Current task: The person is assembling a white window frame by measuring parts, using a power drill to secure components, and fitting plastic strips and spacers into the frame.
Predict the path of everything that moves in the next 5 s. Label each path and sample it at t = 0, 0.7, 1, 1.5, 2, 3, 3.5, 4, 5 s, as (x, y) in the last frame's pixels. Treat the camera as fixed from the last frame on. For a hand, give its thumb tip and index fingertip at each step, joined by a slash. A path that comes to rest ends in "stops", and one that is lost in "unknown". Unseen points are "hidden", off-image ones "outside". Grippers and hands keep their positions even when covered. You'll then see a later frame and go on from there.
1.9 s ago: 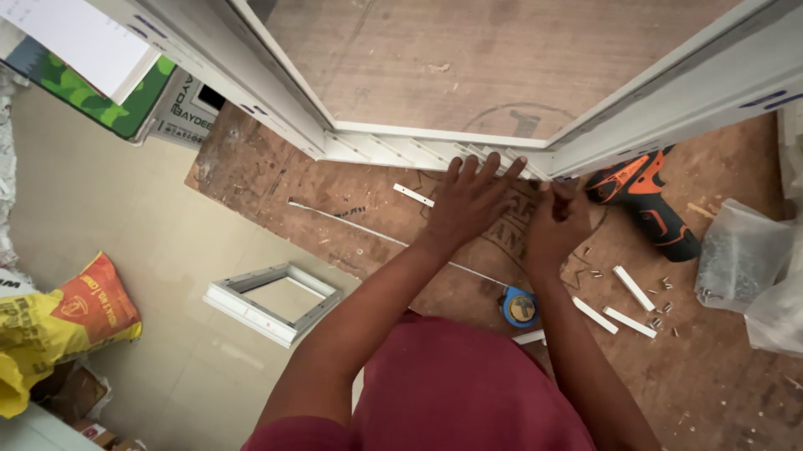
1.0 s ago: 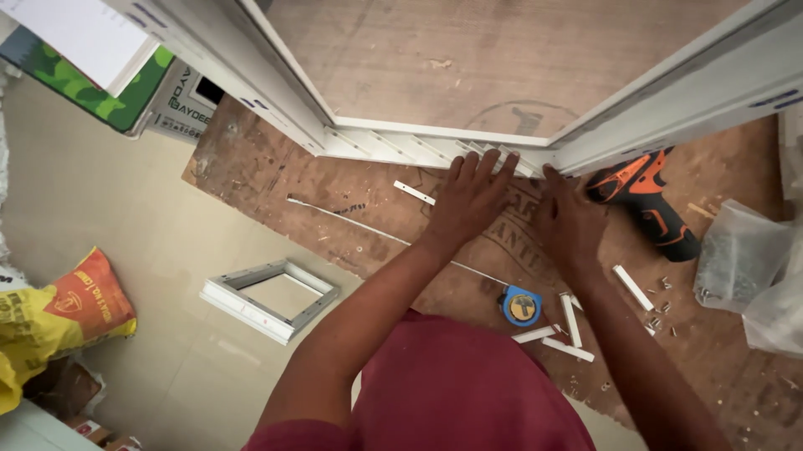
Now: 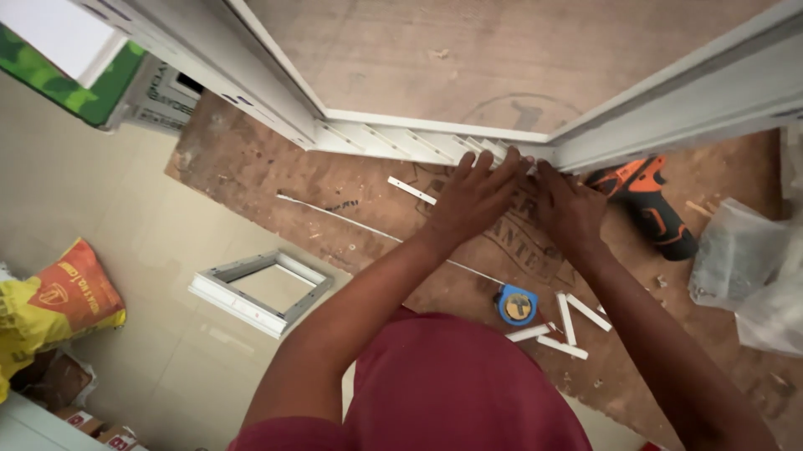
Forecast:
left hand: (504, 192)/(527, 157) (508, 192)/(517, 164) (507, 193)/(519, 160) (507, 193)/(521, 163) (512, 196)/(523, 158) (508, 188)/(520, 157) (498, 190)/(505, 154) (482, 185)/(474, 154) (487, 207)/(498, 162)
right hand: (542, 179)/(542, 163) (542, 184)/(543, 167) (539, 179)/(541, 167) (605, 215)/(612, 195) (596, 240)/(609, 228) (529, 184)/(532, 161) (532, 192)/(517, 174) stops

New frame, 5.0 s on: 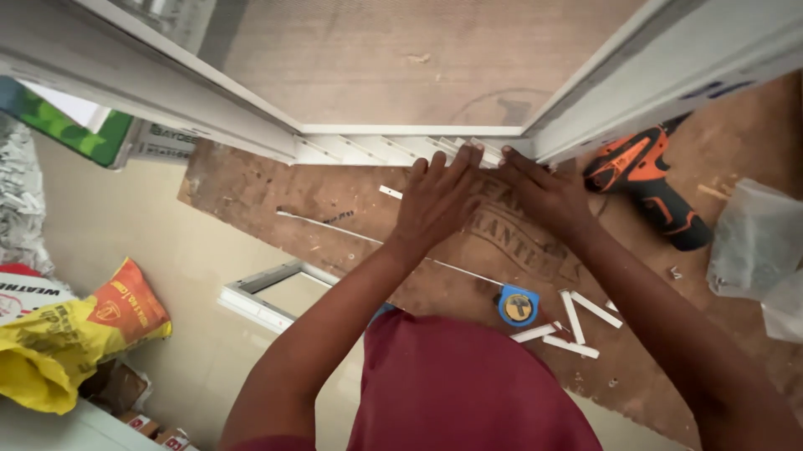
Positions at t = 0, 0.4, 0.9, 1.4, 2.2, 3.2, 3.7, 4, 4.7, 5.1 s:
orange and black cordless drill: (645, 180) (645, 180) (645, 180) (645, 180) (645, 180) (645, 180) (645, 180) (645, 180) (645, 180) (639, 163)
right hand: (515, 176)/(501, 167) (507, 177)/(493, 163) (522, 183)/(522, 169) (505, 189)/(509, 167) (505, 193)/(503, 166) (604, 224)/(595, 214) (715, 49)/(725, 43) (717, 49)/(733, 39) (714, 44)/(729, 40) (630, 180)/(674, 114)

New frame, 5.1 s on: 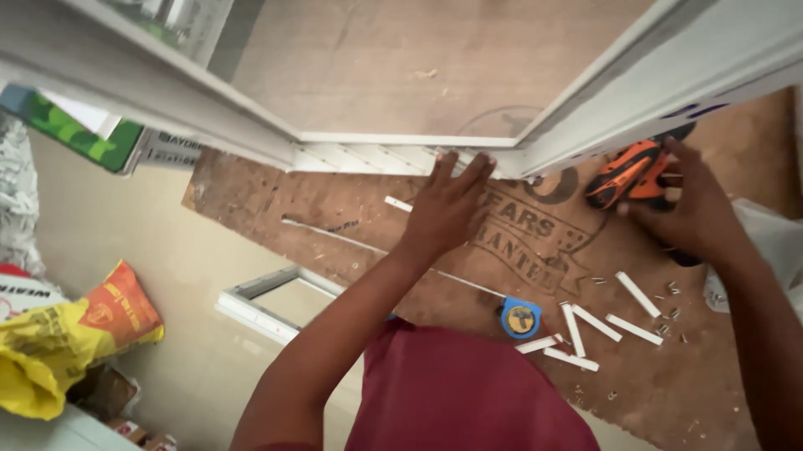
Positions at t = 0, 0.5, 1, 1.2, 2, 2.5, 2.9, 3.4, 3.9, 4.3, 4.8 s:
orange and black cordless drill: (645, 188) (614, 253) (558, 217) (547, 207) (545, 189) (547, 186) (549, 186) (544, 182) stops
right hand: (633, 203)/(679, 140) (602, 283)/(647, 246) (547, 237)/(579, 203) (536, 218)/(570, 193) (532, 201)/(566, 178) (535, 200)/(567, 174) (537, 199)/(569, 174) (529, 195)/(570, 169) (530, 194)/(569, 166) (530, 194)/(569, 156) (529, 193)/(570, 158)

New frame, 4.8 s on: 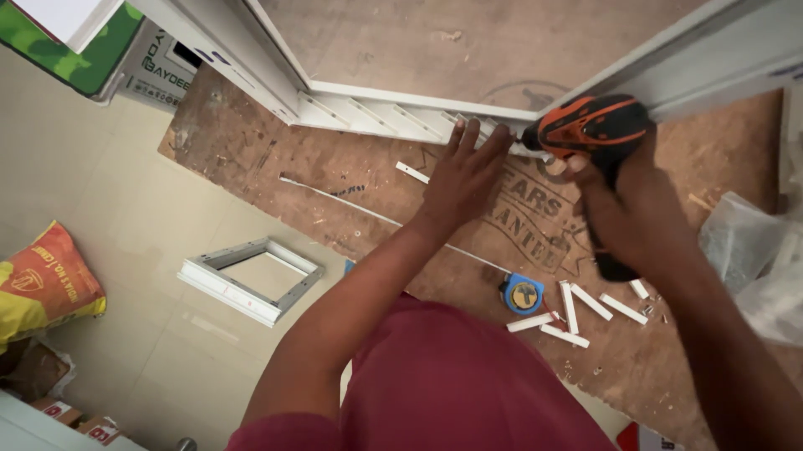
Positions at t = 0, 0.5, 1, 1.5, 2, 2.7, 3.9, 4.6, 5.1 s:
orange and black cordless drill: (600, 144) (604, 153) (708, 244) (726, 254) (797, 281) (769, 295) (633, 228) (574, 148) (566, 136)
small metal screw: hidden hidden hidden hidden hidden hidden (511, 193) (493, 132) hidden
left hand: (497, 175)/(508, 138) (499, 184)/(508, 137) (527, 209)/(544, 191) (592, 266)/(603, 264) (659, 264)/(662, 259) (581, 241)/(599, 227) (504, 200)/(506, 186) (501, 161)/(497, 125) (497, 161)/(493, 125)
right hand: (573, 161)/(611, 132) (595, 179)/(632, 144) (686, 265)/(732, 253) (708, 271)/(748, 262) (776, 286)/outside (749, 308)/(753, 282) (620, 254)/(637, 218) (556, 172)/(592, 144) (550, 160)/(586, 137)

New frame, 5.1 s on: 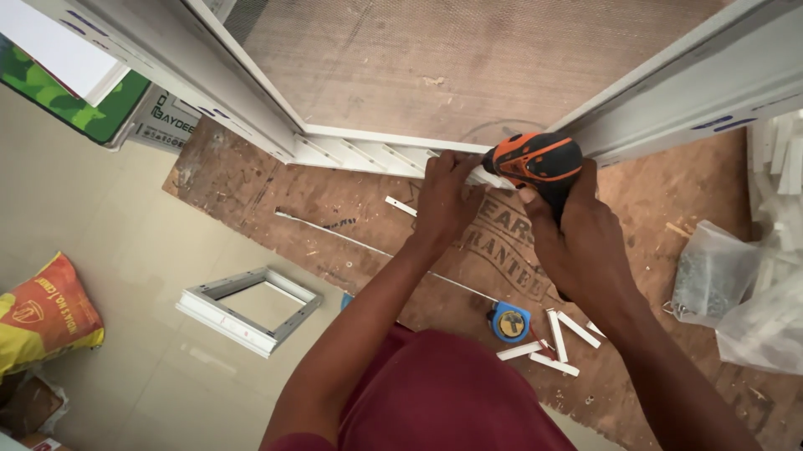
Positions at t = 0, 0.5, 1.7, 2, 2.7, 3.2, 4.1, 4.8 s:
orange and black cordless drill: (542, 170) (534, 157) (527, 150) (591, 179) (617, 190) (622, 189) (621, 189) (614, 199)
left hand: (485, 190)/(479, 157) (467, 197)/(462, 161) (461, 188)/(461, 159) (474, 194)/(462, 160) (484, 187)/(487, 177) (476, 188)/(489, 163) (474, 183)/(482, 174) (363, 240)/(355, 218)
right hand: (528, 193)/(562, 171) (523, 182)/(578, 145) (516, 174)/(555, 138) (576, 211)/(628, 169) (598, 219)/(627, 202) (594, 214)/(631, 194) (593, 214)/(628, 194) (494, 324)/(500, 291)

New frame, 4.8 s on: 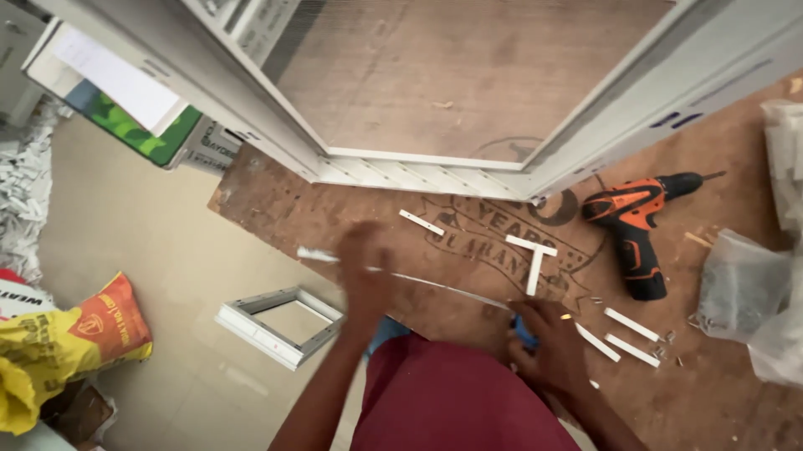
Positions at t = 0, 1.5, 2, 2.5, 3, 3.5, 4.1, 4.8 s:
blue tape measure: (524, 330) (537, 227) (538, 212) (539, 218) (540, 219) (538, 222) (559, 211) (559, 209)
red pencil: hidden hidden hidden (590, 236) (593, 236) (589, 243) (619, 247) (619, 246)
left hand: (385, 250)/(378, 229) (307, 180)/(304, 173) stops
right hand: (510, 335)/(515, 302) (515, 225)/(538, 208) (516, 212)/(538, 201) (517, 216)/(527, 203) (524, 214)/(531, 199) (526, 224)/(529, 210) (545, 227)/(538, 210) (543, 224)/(538, 205)

